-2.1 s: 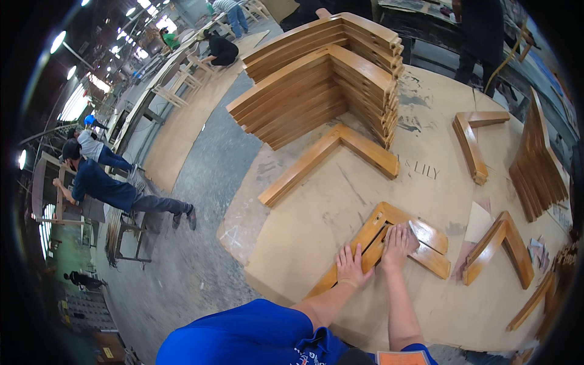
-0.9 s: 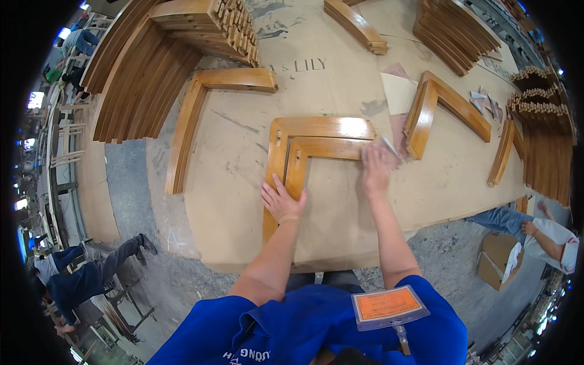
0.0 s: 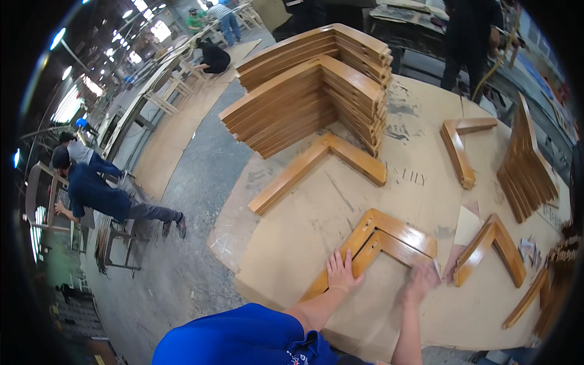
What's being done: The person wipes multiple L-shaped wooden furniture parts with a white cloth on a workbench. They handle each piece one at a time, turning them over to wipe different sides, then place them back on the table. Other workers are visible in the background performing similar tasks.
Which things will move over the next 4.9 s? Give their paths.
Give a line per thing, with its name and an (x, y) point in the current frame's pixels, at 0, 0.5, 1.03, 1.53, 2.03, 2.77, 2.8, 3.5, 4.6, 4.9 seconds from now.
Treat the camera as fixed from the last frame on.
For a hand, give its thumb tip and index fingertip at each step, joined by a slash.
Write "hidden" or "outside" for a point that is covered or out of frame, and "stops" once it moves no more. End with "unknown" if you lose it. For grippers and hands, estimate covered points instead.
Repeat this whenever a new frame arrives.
L-shaped varnished wooden part: (355, 238) (357, 237) (357, 237) (356, 238) (359, 237) (352, 241) (352, 241) (339, 281) (347, 291) (334, 296)
L-shaped varnished wooden part: (366, 255) (367, 255) (367, 255) (366, 255) (369, 253) (351, 273) (350, 273) (349, 270) (354, 275) (367, 273)
folded whitish sanding cloth: (429, 270) (429, 269) (438, 273) (424, 261) (436, 266) (362, 258) (360, 257) (341, 261) (408, 267) (352, 272)
left hand: (362, 272)/(346, 248) (362, 273)/(347, 249) (362, 274)/(346, 250) (363, 274)/(346, 250) (363, 274)/(348, 250) (346, 289)/(324, 272) (346, 291)/(324, 275) (373, 313)/(374, 297) (342, 275)/(340, 255) (330, 265)/(330, 249)
right hand: (415, 273)/(418, 263) (417, 273)/(419, 265) (420, 267)/(427, 258) (403, 264)/(410, 253) (421, 263)/(430, 254) (367, 253)/(364, 250) (364, 253)/(362, 251) (343, 256)/(344, 256) (390, 279)/(391, 264) (343, 291)/(338, 280)

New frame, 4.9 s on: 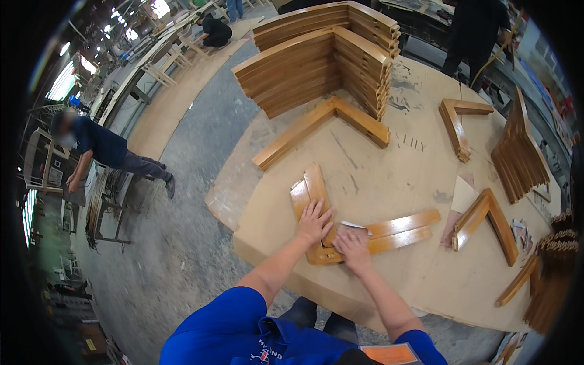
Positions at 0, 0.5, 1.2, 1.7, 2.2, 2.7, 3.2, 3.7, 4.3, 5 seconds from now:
L-shaped varnished wooden part: (369, 233) (369, 233) (349, 236) (349, 238) (349, 236) (350, 235) (349, 235) (344, 236) (346, 236) (350, 235)
folded whitish sanding cloth: (353, 232) (351, 230) (385, 234) (423, 227) (418, 225) (398, 224) (418, 231) (356, 238) (398, 240) (382, 240)
right hand: (344, 252)/(340, 240) (341, 246)/(337, 234) (367, 248)/(369, 232) (403, 232)/(404, 225) (403, 230)/(406, 217) (387, 237)/(385, 227) (402, 242)/(406, 228) (348, 256)/(344, 243) (380, 254)/(380, 243) (374, 256)/(375, 240)

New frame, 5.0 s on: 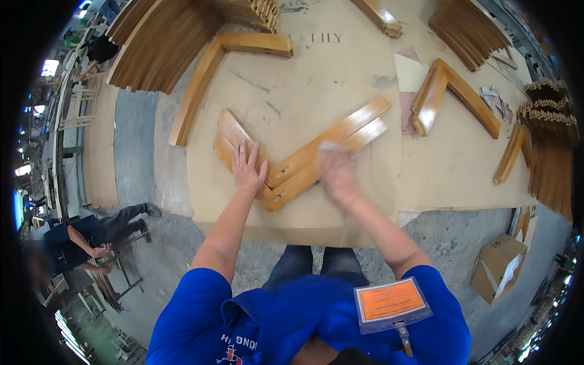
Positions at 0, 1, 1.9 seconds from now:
folded whitish sanding cloth: (334, 152) (375, 132) (361, 140)
right hand: (333, 173)/(327, 156) (371, 150)/(373, 130) (358, 161)/(355, 146)

